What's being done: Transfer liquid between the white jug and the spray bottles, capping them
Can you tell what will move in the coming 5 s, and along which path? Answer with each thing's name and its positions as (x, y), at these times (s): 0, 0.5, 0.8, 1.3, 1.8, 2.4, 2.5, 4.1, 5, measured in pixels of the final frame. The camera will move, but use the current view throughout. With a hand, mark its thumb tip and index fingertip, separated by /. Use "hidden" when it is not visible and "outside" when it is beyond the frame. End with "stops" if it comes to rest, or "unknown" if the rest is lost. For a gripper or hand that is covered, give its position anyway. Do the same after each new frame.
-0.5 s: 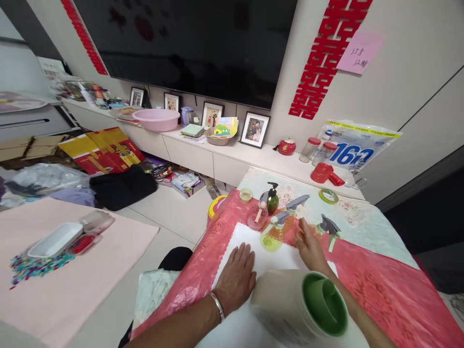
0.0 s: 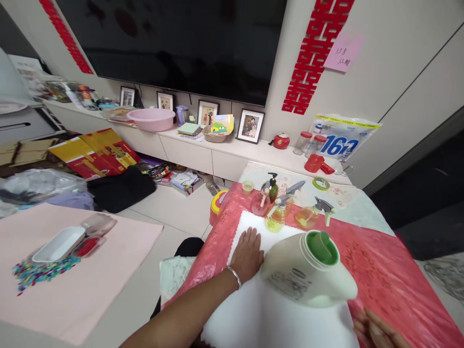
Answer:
white jug with green spout: (306, 271) (306, 271) (306, 271) (306, 271) (306, 271) (306, 271) (306, 271) (342, 267) (341, 270)
left hand: (262, 251)/(260, 235) (243, 283)/(250, 266) (240, 283)/(240, 306) (248, 300)/outside (252, 309)/outside (255, 309)/outside (255, 308)/outside (262, 305)/(269, 280) (285, 227)/(269, 209)

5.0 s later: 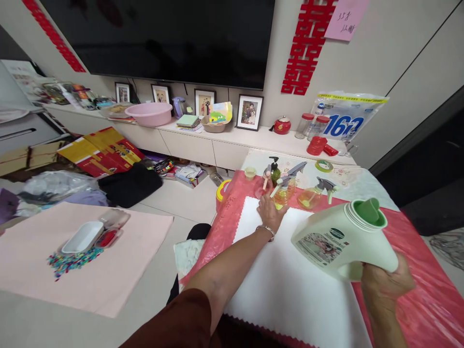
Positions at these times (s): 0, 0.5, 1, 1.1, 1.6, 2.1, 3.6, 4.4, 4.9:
yellow ribbed spray bottle: (279, 197) (277, 214) (263, 261) (273, 277) (266, 286) (262, 283) (255, 285) (252, 280) (258, 258)
grey trigger spray head with tube: (283, 182) (279, 194) (266, 236) (282, 253) (286, 263) (289, 260) (259, 211) (249, 226) (249, 226)
left hand: (287, 208)/(271, 192) (283, 224)/(273, 206) (273, 276)/(266, 243) (286, 292)/(278, 260) (286, 300)/(279, 267) (279, 306)/(272, 264) (269, 317)/(262, 264) (267, 305)/(261, 259) (273, 274)/(261, 238)
right hand: (366, 250)/(376, 247) (365, 254)/(373, 250) (371, 300)/(386, 286) (302, 289)/(307, 273) (280, 269)/(286, 261) (277, 262)/(291, 241) (265, 214)/(260, 205) (299, 247)/(293, 235) (392, 262)/(396, 247)

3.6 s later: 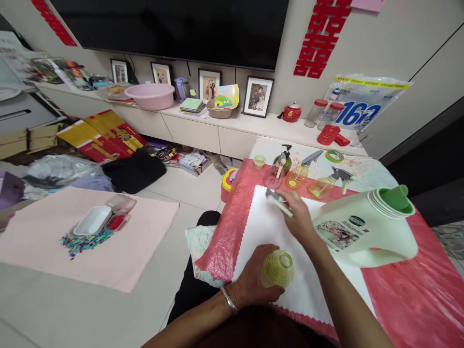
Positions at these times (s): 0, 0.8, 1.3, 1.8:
yellow ribbed spray bottle: (278, 270) (275, 265) (278, 242) (278, 241)
grey trigger spray head with tube: (276, 199) (263, 213) stops
left hand: (283, 298)/(276, 249) (283, 287)/(275, 245) (288, 259)/(274, 226) (289, 261)/(274, 225)
right hand: (280, 202)/(274, 193) (318, 235)/(312, 223) (412, 251)/(415, 237) (371, 241)/(386, 237)

